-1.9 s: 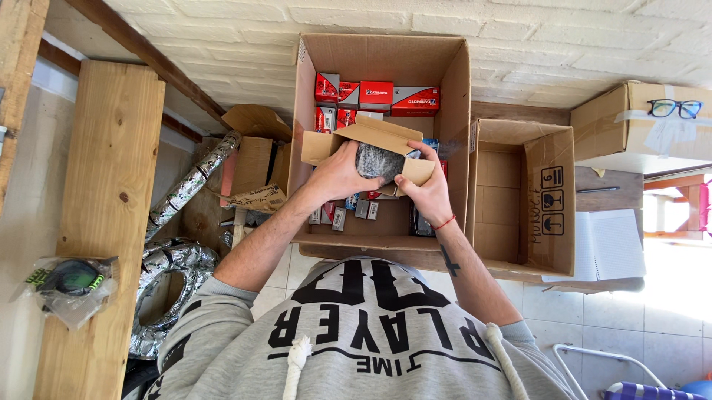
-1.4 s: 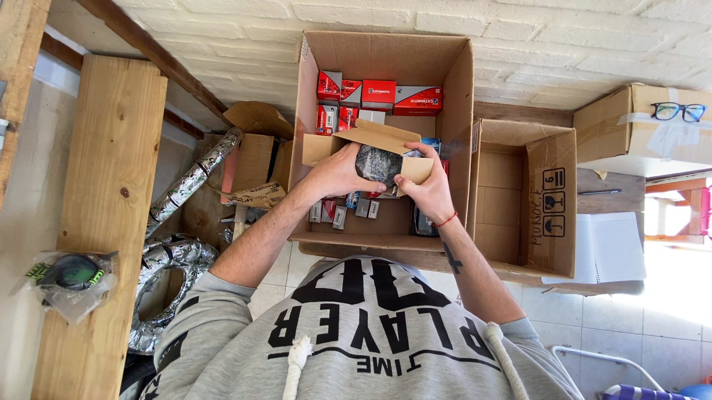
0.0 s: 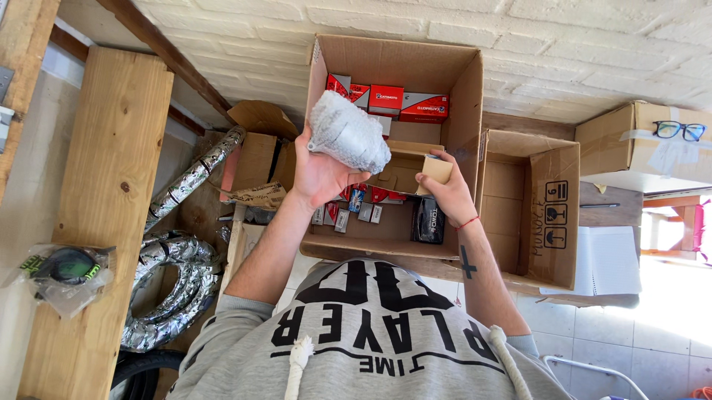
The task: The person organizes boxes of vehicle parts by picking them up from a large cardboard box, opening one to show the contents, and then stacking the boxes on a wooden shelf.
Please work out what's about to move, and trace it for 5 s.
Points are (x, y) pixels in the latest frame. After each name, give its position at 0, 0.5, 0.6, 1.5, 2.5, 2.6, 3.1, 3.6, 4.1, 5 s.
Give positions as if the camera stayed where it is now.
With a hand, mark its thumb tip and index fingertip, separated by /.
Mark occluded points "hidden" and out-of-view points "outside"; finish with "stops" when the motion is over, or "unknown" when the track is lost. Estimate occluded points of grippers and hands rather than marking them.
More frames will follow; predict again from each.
blue CATI Moto box: (403, 169) (405, 173) (405, 172) (409, 147) (387, 162) (379, 161) (385, 164) (381, 160) (374, 164) (377, 174)
bubble-wrapped vehicle part: (348, 133) (348, 134) (348, 134) (355, 152) (382, 165) (379, 164) (383, 166) (379, 167) (373, 167) hidden
left hand: (306, 124)/(356, 126) (314, 126)/(356, 123) (315, 128)/(354, 122) (371, 176)/(342, 132) (367, 138)/(359, 124) (316, 117)/(321, 113) (351, 160)/(348, 142) (350, 166)/(345, 144) (349, 158)/(344, 129) (328, 159)/(343, 155)
right hand: (414, 177)/(430, 151) (416, 178)/(434, 155) (416, 178)/(434, 156) (409, 177)/(438, 142) (410, 173)/(420, 151) (415, 174)/(424, 152) (431, 166)/(419, 140) (394, 172)/(410, 141) (418, 165)/(408, 141) (444, 158)/(396, 156)

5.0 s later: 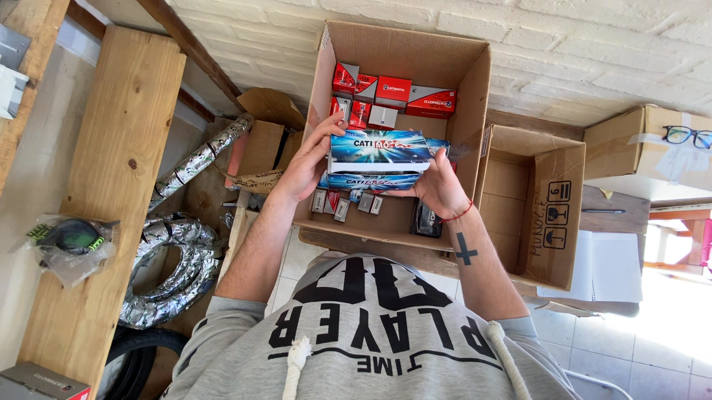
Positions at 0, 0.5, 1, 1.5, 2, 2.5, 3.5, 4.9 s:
blue CATI Moto box: (377, 159) (373, 161) (363, 163) (309, 182) (205, 215) (109, 187) outside outside
left hand: (329, 140)/(344, 137) (354, 171)/(340, 134) (339, 184)/(305, 131) (261, 190)/(262, 160) (103, 234)/(126, 200) (166, 290)/(175, 286) (177, 285)/(188, 284) (173, 273)/(184, 271)
right hand: (445, 145)/(399, 143) (433, 144)/(392, 150) (405, 166)/(392, 136) (331, 230)/(331, 150) (221, 260)/(201, 216) (104, 243)/(89, 187) outside outside

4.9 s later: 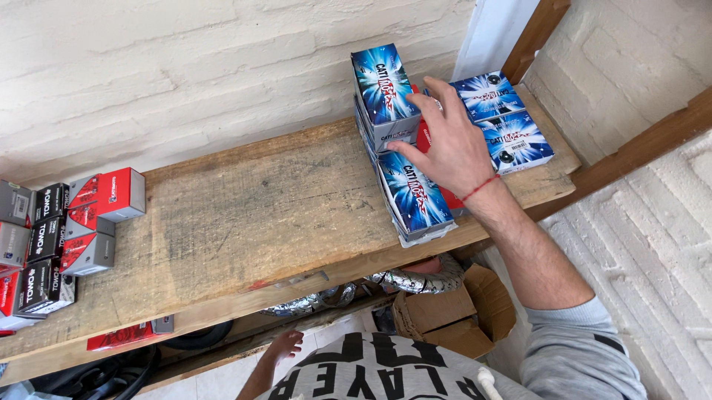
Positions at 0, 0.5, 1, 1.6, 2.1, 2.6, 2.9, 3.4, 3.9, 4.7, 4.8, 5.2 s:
left hand: (305, 330)/(308, 332) (301, 328)/(303, 331) (295, 354)/(296, 353) (400, 388)/(404, 392) outside outside outside outside outside outside outside outside
right hand: (389, 147)/(410, 96) (398, 284)/(395, 282) outside outside outside outside outside outside outside outside outside outside

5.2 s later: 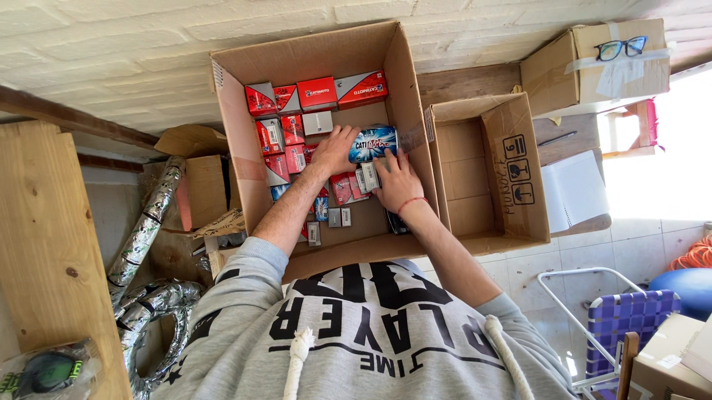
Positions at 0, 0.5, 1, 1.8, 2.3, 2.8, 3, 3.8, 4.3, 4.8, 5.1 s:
blue CATI Moto box: (370, 144) (359, 139) (338, 127) (340, 164) (346, 164) (338, 176) (335, 174) (297, 169) (301, 166) (310, 176) (292, 181)
left hand: (354, 168)/(360, 131) (341, 167)/(344, 125) (321, 168)/(311, 120) (319, 213)/(304, 157) (324, 225)/(307, 171) (318, 253)/(289, 185) (301, 252)/(277, 189) (275, 271)/(248, 180) (313, 215)/(282, 179) (323, 221)/(261, 182) (312, 208)/(266, 199)
right hand: (373, 193)/(374, 161) (377, 203)/(378, 164) (372, 194)/(377, 162) (369, 203)/(389, 141) (364, 190)/(356, 164) (342, 230)/(347, 203) (321, 232)/(342, 188) (302, 222)/(330, 176) (319, 221)/(326, 185) (303, 259)/(335, 176) (317, 252)/(338, 167)

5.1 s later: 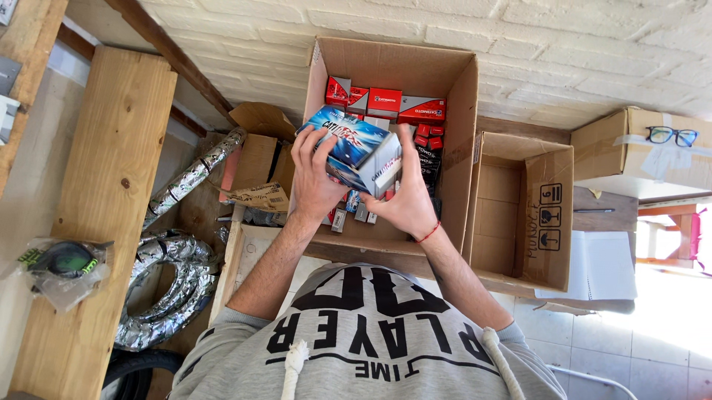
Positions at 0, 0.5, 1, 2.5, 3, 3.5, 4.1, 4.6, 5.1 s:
blue CATI Moto box: (349, 150) (351, 147) (262, 187) outside outside outside outside outside outside
left hand: (363, 168)/(335, 137) (357, 191)/(308, 142) (289, 215)/(240, 187) outside outside outside outside outside (174, 308)/(179, 310)
right hand: (360, 195)/(407, 120) (360, 192)/(396, 142) (302, 248)/(301, 186) outside outside outside outside outside outside

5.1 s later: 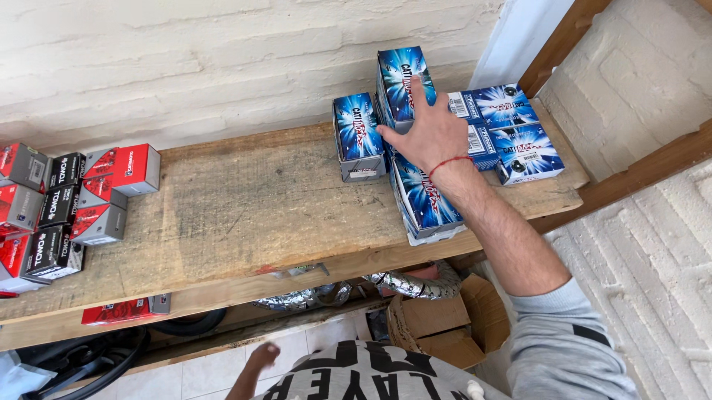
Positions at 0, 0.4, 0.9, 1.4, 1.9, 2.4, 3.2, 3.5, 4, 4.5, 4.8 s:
blue CATI Moto box: (405, 88) (403, 94) (369, 183) (358, 198) (359, 203) (373, 194) stops
left hand: (284, 346)/(283, 347) (288, 342)/(289, 343) (282, 343)/(284, 346) (279, 341)/(286, 343) (350, 274)/(337, 231) (386, 243)/(356, 184) (376, 184)/(341, 153) (370, 183)/(334, 155) (385, 302)/(393, 303) (247, 363)/(246, 362) (308, 361)/(309, 362)
right hand: (375, 127)/(415, 77) (389, 129)/(420, 86) (353, 230)/(389, 192) (339, 235)/(364, 206) (427, 269)/(434, 257) (426, 231)/(455, 213) (425, 229)/(453, 213) (425, 229)/(454, 212) (433, 276)/(454, 256) outside outside

